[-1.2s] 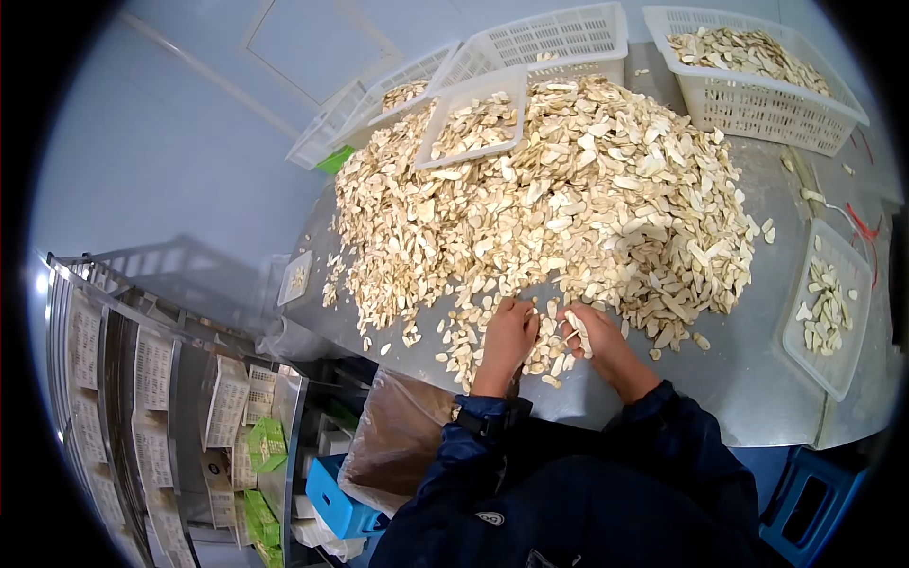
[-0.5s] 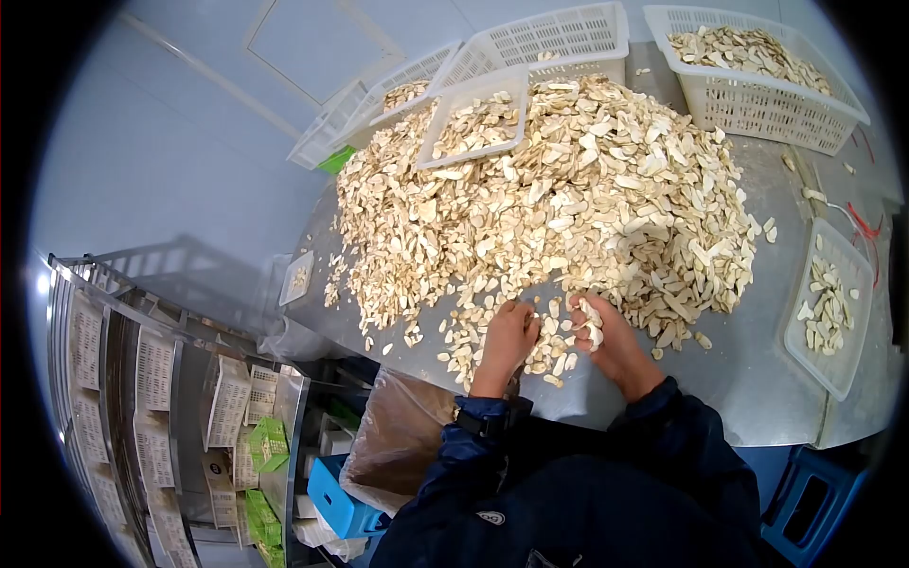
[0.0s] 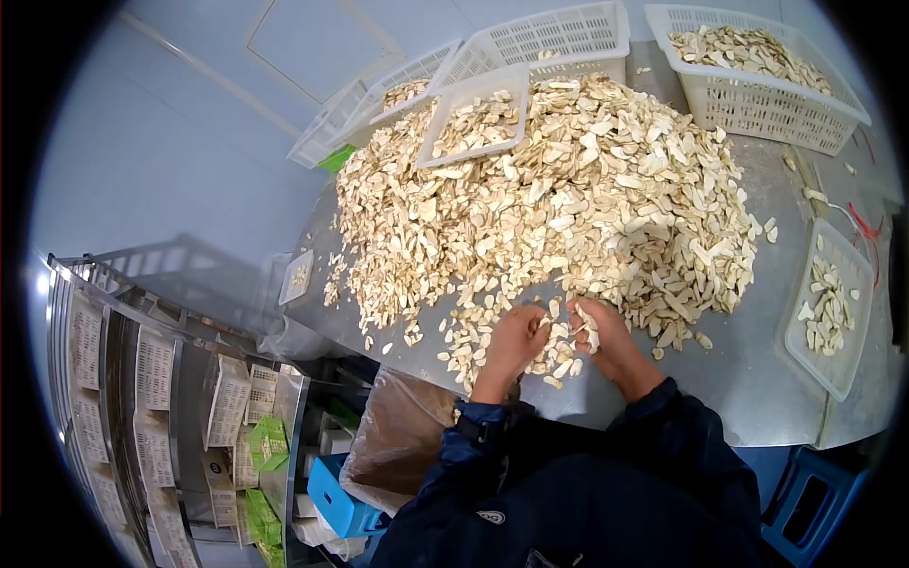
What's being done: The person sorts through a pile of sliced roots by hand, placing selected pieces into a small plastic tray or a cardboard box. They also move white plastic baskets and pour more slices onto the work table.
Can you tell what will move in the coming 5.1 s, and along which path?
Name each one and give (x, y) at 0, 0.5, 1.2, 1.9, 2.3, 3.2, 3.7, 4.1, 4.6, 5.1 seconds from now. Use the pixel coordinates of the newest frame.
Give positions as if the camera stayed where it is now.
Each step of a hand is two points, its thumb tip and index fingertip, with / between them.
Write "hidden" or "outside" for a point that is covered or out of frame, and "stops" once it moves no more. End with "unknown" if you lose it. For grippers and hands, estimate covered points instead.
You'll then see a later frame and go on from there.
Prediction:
left hand: (546, 327)/(542, 316) (542, 330)/(535, 323) (556, 334)/(554, 329) (489, 333)/(486, 322) (504, 338)/(504, 326) (510, 354)/(508, 348) (511, 345)/(509, 332) (482, 321)/(480, 305) (495, 302)/(495, 292) (477, 307)/(483, 307)

